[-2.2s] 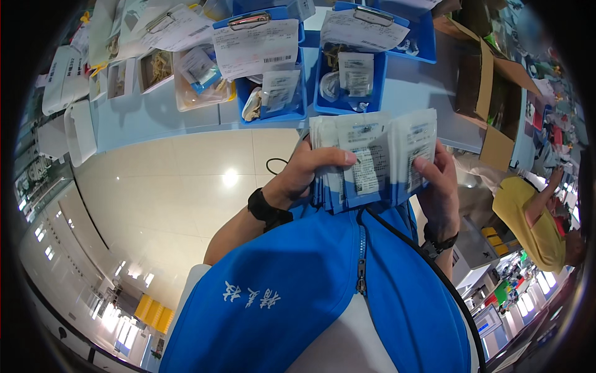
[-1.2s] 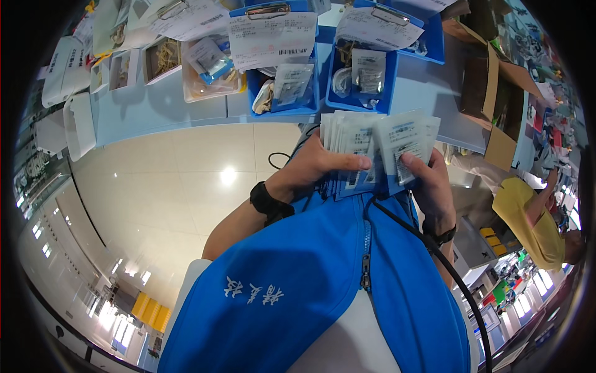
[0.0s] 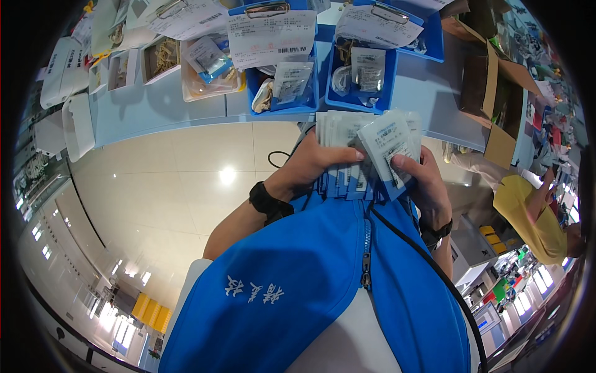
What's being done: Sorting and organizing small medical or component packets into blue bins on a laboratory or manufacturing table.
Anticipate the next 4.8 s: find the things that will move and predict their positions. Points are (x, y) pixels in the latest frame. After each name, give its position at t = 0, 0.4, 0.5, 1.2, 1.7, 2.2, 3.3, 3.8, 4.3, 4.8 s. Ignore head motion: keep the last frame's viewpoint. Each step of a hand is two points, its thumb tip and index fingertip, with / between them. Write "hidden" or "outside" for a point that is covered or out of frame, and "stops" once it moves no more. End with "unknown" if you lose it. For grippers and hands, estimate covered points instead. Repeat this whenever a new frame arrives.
stack of white and blue packets: (367, 154) (375, 151) (373, 151) (371, 151) (372, 148) (368, 151) (371, 149) (367, 147) (384, 132) (437, 146)
left hand: (364, 156)/(365, 128) (359, 150)/(362, 129) (359, 148)/(362, 129) (352, 147)/(360, 127) (360, 145)/(361, 123) (361, 148)/(361, 128) (354, 143)/(355, 129) (358, 145)/(356, 127) (369, 127)/(373, 120) (448, 137)/(445, 127)
right hand: (401, 157)/(389, 145) (413, 150)/(399, 138) (410, 151)/(396, 139) (413, 147)/(397, 134) (408, 148)/(398, 133) (399, 155)/(386, 140) (409, 148)/(392, 136) (396, 148)/(382, 134) (407, 139)/(392, 117) (450, 149)/(444, 119)

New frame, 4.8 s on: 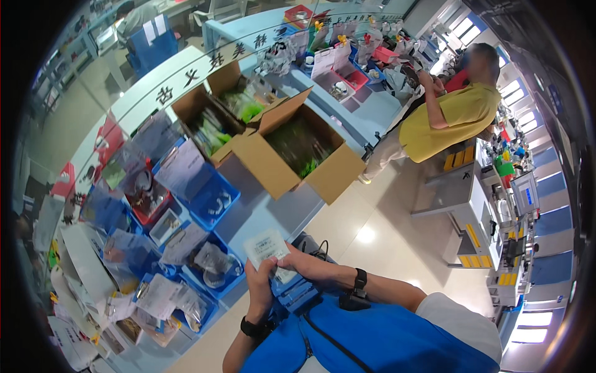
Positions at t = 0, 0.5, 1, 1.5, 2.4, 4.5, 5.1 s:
stack of white and blue packets: (277, 268) (380, 140) (367, 108) (362, 107) hidden hidden hidden
blue bin with clipboard, packets and plaster cast: (189, 306) (189, 306) (189, 306) (189, 306) (189, 306) (195, 309) (219, 283)
blue bin with clipboard, packets and white disc: (214, 266) (214, 266) (214, 266) (214, 266) (214, 266) (224, 265) (228, 267)
left hand: (272, 259)/(274, 247) (347, 194)/(340, 191) (307, 237)/(313, 239) (306, 273)/(310, 274) (251, 308)/(250, 306) (200, 321)/(194, 319) (221, 306)/(211, 294)
right hand: (282, 263)/(270, 241) (383, 138)/(374, 134) (364, 100)/(369, 99) (356, 98)/(373, 90) (309, 227)/(301, 217) (237, 253)/(231, 239) (256, 250)/(252, 244)

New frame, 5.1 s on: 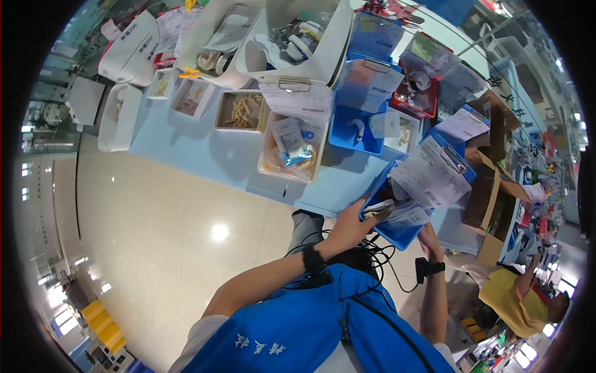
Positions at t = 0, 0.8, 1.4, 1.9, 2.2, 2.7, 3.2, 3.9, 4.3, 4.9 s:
blue bin with clipboard, packets and white disc: (388, 197) (381, 201) (379, 205) (382, 204) (382, 200) (396, 207) (391, 206) (381, 204) stops
clear bin with clipboard and packets: (292, 147) (290, 144) (306, 169) (286, 155) (289, 156) (348, 161) (399, 148) (252, 222) (291, 205) (368, 119)
yellow bin with clipboard: (296, 154) (294, 151) (316, 173) (289, 159) stops
blue bin with clipboard and pink note: (358, 128) (358, 128) (358, 128) (358, 128) (358, 128) hidden hidden (362, 128) (352, 138) hidden
left hand: (375, 220)/(371, 200) (265, 155)/(262, 151) (281, 178)/(279, 174) (264, 164)/(256, 159) (265, 160)/(258, 157) (305, 163)/(299, 156) (358, 154)/(347, 131) (229, 237)/(223, 236) (263, 217)/(256, 215) (295, 193)/(292, 182)
right hand: (417, 216)/(414, 207) (414, 211)/(411, 205) (418, 210)/(418, 200) (418, 213)/(422, 198) (418, 212)/(425, 198) (430, 214)/(430, 206) (478, 229)/(473, 225) (383, 118)/(398, 99) (370, 156)/(364, 153) (392, 126)/(394, 126)

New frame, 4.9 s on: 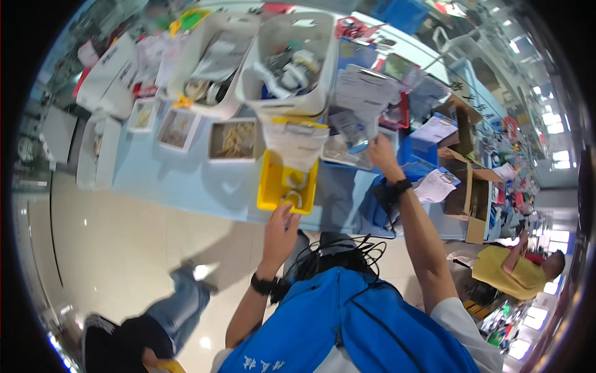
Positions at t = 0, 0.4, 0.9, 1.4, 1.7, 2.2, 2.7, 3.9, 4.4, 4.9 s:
clear bin with clipboard and packets: (351, 138) (349, 140) (342, 149) (347, 149) (406, 201) (416, 234) (408, 231) (319, 208) (303, 208) (311, 186)
blue bin with clipboard and pink note: hidden hidden hidden hidden (384, 191) (410, 209) (403, 212) (343, 196) (346, 203) (349, 182)
blue bin with clipboard and yellow note: (357, 74) (357, 74) (357, 74) (357, 74) (357, 74) (349, 97) (379, 124) (350, 200) (354, 208) (353, 187)
blue bin with clipboard and two dental arches: (419, 154) (419, 154) (419, 154) (419, 154) (419, 154) (419, 154) (419, 154) (419, 154) (413, 163) (439, 168)
left hand: (301, 215)/(295, 205) (280, 221)/(283, 223) (283, 209)/(292, 214) (300, 225)/(306, 227) (341, 183)/(347, 185) (340, 108)/(341, 115) (353, 152)/(356, 150) (325, 233)/(330, 232) (328, 233)/(325, 226) (331, 213)/(331, 210)
right hand: (374, 142)/(376, 142) (372, 143)/(378, 142) (367, 152)/(369, 150) (378, 156)/(376, 159) (436, 199)/(429, 199) (451, 239)/(446, 236) (443, 232)/(439, 226) (446, 218)/(440, 210) (427, 181)/(421, 185) (448, 187)/(440, 189)

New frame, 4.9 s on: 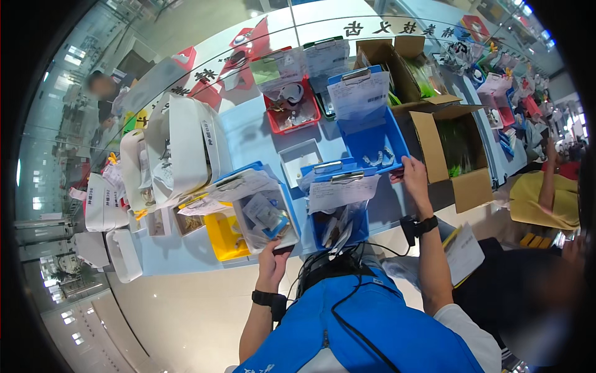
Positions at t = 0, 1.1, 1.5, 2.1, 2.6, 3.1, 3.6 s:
blue bin with clipboard and two dental arches: (374, 145) (306, 114) (254, 125) (255, 133) (249, 93) stops
dark green bin with clipboard: (330, 89) (330, 89) (348, 98) (347, 115) (358, 137) (362, 147) (365, 150)
left hand: (280, 242)/(283, 237) (270, 139)/(256, 139) (221, 151)/(224, 145) (238, 144)/(237, 149) (254, 169)/(259, 169) (252, 166)/(259, 158) (215, 149)/(221, 140)
right hand: (407, 156)/(398, 162) (335, 124)/(332, 123) (339, 122)/(336, 117) (360, 134)/(360, 132) (371, 160)/(368, 156) (386, 166)/(381, 171) (386, 157)/(380, 170)

